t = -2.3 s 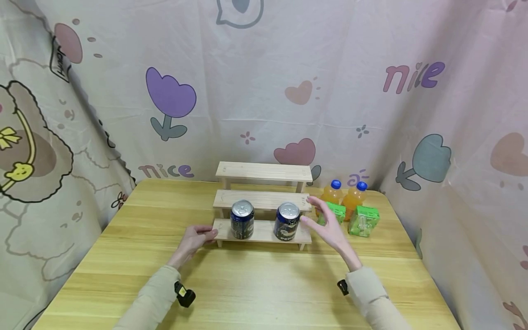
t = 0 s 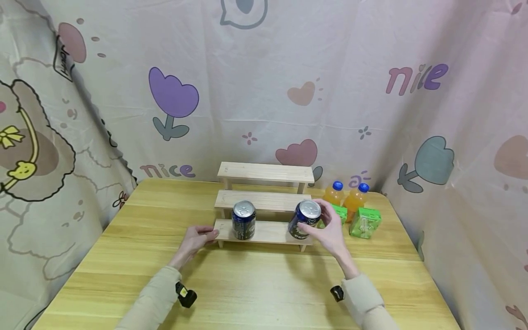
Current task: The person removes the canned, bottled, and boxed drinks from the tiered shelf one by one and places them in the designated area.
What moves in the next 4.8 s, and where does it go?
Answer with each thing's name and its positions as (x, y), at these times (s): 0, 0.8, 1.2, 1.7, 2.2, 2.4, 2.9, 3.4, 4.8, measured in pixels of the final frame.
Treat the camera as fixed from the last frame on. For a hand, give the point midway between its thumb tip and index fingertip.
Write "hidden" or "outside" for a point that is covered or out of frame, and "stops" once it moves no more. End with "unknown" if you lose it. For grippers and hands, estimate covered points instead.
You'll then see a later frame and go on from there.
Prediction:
dark blue drink can: (305, 220) (348, 224) (366, 232) (371, 240) stops
right hand: (302, 214) (348, 219) (367, 227) (370, 234) (370, 236) (372, 231) (351, 215) (303, 213) (237, 215)

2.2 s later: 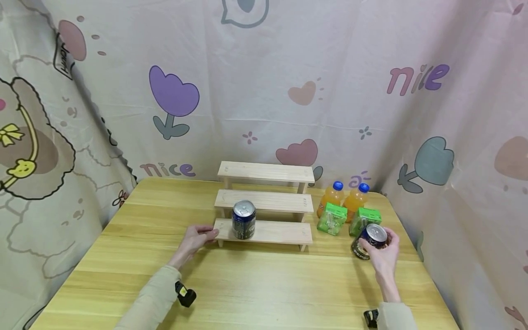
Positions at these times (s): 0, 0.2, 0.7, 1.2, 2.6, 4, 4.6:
dark blue drink can: (243, 220) (243, 220) (243, 220) (243, 220) (244, 219) (265, 221) (291, 221)
right hand: (370, 236) (372, 231) (351, 215) (303, 213) (237, 215) (256, 216) (285, 216)

